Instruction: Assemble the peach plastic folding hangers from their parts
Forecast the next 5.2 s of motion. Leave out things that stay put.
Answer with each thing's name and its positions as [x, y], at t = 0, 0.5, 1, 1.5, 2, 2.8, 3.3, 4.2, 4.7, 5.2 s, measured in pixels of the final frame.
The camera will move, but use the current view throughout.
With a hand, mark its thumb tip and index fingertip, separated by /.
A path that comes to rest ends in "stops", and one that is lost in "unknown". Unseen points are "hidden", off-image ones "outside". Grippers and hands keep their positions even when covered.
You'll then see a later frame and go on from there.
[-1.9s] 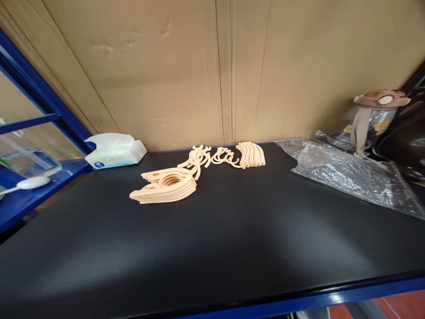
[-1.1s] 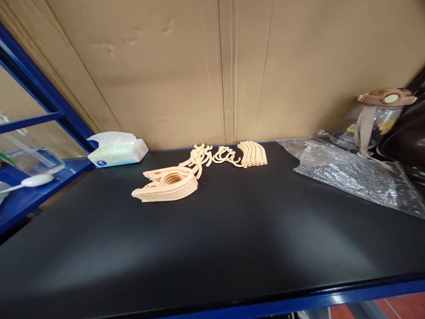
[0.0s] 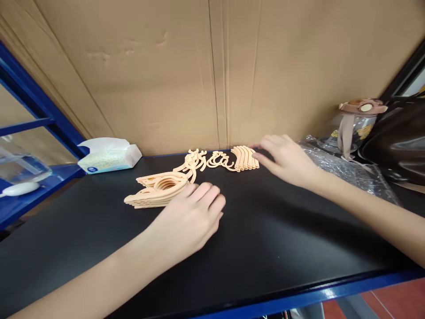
left hand: [219, 214]/[220, 206] [225, 203]/[225, 192] stops
right hand: [255, 155]/[252, 151] [258, 163]/[251, 156] [251, 168]/[248, 161] [255, 163]/[254, 160] [251, 167]/[248, 157] [249, 169]/[247, 162] [248, 171]/[247, 164] [253, 164]/[253, 157] [254, 164]/[255, 159] [262, 159]/[267, 159]

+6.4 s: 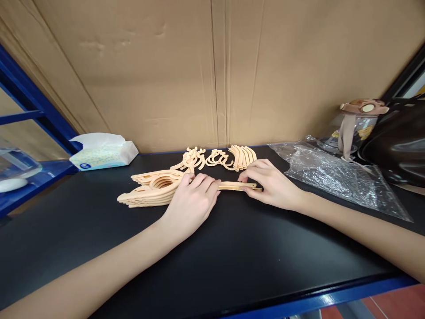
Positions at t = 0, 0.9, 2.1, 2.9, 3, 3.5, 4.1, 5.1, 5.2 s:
peach plastic hanger arm: [230, 188] [235, 203] [238, 210] stops
peach plastic hanger arm: [231, 183] [234, 197] [235, 205] stops
peach plastic hanger hook: hidden hidden [227, 160] [232, 195] stops
left hand: [218, 190]/[220, 182] [223, 203]/[221, 201] [226, 211]/[226, 208] [225, 213]/[225, 206] [226, 214]/[227, 204] [226, 214]/[230, 204] [226, 214]/[229, 204] [226, 215]/[228, 208] [227, 215]/[229, 209]
right hand: [245, 186]/[244, 186] [241, 195]/[240, 190] [224, 156]/[234, 164] [226, 179]/[231, 185] [229, 171]/[227, 171] [228, 166]/[231, 165] [231, 163]/[233, 160] [186, 166]/[192, 165] [185, 164]/[190, 164]

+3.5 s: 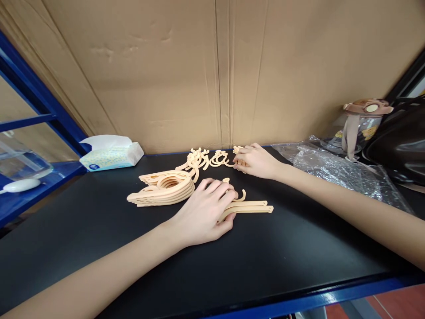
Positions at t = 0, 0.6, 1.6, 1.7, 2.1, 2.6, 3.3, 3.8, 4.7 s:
peach plastic hanger piece with forked end: [196, 169] [196, 169] [196, 171] [195, 171] [198, 165] [236, 160] [261, 182] stops
right hand: [234, 166]/[236, 165] [236, 162]/[238, 160] [192, 166]/[197, 165] [191, 165]/[196, 165] [192, 162]/[200, 163] [233, 160]/[244, 164] [261, 185]/[271, 185] [260, 184]/[266, 183] [261, 181]/[264, 182]

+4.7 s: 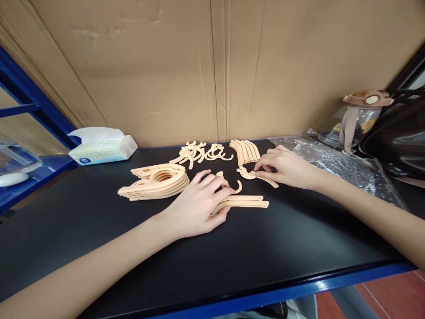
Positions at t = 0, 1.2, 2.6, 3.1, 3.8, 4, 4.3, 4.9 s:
peach plastic hanger piece with forked end: [256, 175] [254, 175] [245, 172] stops
left hand: [226, 207]/[234, 197] [228, 206]/[237, 195] [216, 193]/[229, 189] [214, 189]/[227, 184] [214, 190]/[224, 186] [214, 190]/[225, 186] [214, 189]/[225, 185] [219, 191]/[231, 188]
right hand: [254, 175]/[258, 176] [252, 176]/[251, 177] [250, 183]/[240, 186] [249, 184]/[238, 187] [248, 185]/[238, 185] [248, 184]/[239, 184] [247, 184]/[239, 184] [251, 178]/[249, 182]

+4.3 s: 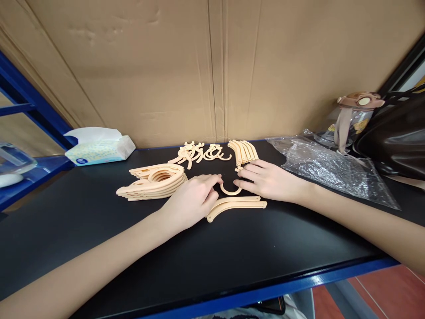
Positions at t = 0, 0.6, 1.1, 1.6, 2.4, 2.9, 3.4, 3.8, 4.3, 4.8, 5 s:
peach plastic hanger arm: [236, 205] [236, 205] [236, 205] [236, 205] [236, 204] [240, 211] [248, 192] [219, 198] [216, 191] [197, 201] [198, 201]
peach plastic hanger hook: [228, 191] [236, 183] [236, 184] [234, 185] [242, 191] [253, 176] [256, 174] [258, 178] [252, 173] [248, 177] [247, 180]
left hand: [212, 188]/[223, 184] [217, 189]/[229, 187] [217, 189]/[227, 188] [222, 186]/[228, 178] [235, 207]/[226, 196] [231, 216]/[221, 213] [230, 188]/[221, 191] [218, 169]/[217, 178] [226, 187]/[231, 195] [224, 208]/[215, 218] [223, 210]/[216, 218]
right hand: [245, 182]/[237, 183] [249, 177]/[246, 181] [243, 188]/[248, 185] [246, 181]/[248, 184] [243, 190]/[236, 190] [246, 172]/[242, 175] [247, 172]/[249, 175] [244, 177]/[252, 179] [245, 177]/[252, 172] [245, 184]/[246, 178] [245, 189]/[246, 181]

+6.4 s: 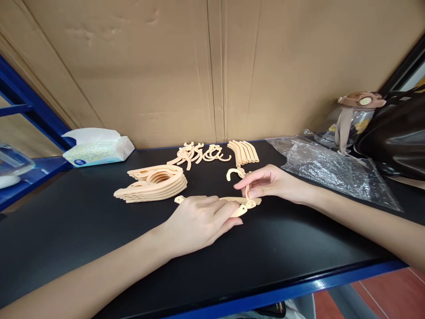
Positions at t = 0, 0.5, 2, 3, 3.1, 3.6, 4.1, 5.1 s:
peach plastic hanger arm: [212, 210] [212, 209] [207, 210] [208, 212] [208, 212] [201, 216] [200, 218] [200, 221]
peach plastic hanger arm: [232, 199] [232, 199] [232, 199] [232, 199] [238, 199] [237, 199] [249, 199] [249, 202]
peach plastic hanger hook: [248, 192] [247, 196] [245, 193] [225, 169] [224, 169] [221, 174] stops
left hand: [241, 218]/[231, 214] [241, 220]/[234, 211] [238, 215]/[231, 208] [231, 190]/[227, 207] [233, 191]/[228, 206] [226, 189]/[227, 200] [223, 193]/[228, 198] [228, 194]/[233, 192]
right hand: [247, 196]/[235, 189] [246, 199]/[242, 198] [244, 197]/[245, 199] [242, 198]/[237, 193] [241, 204]/[234, 200] [252, 193]/[231, 198] [240, 202]/[242, 200] [238, 206]/[248, 200]

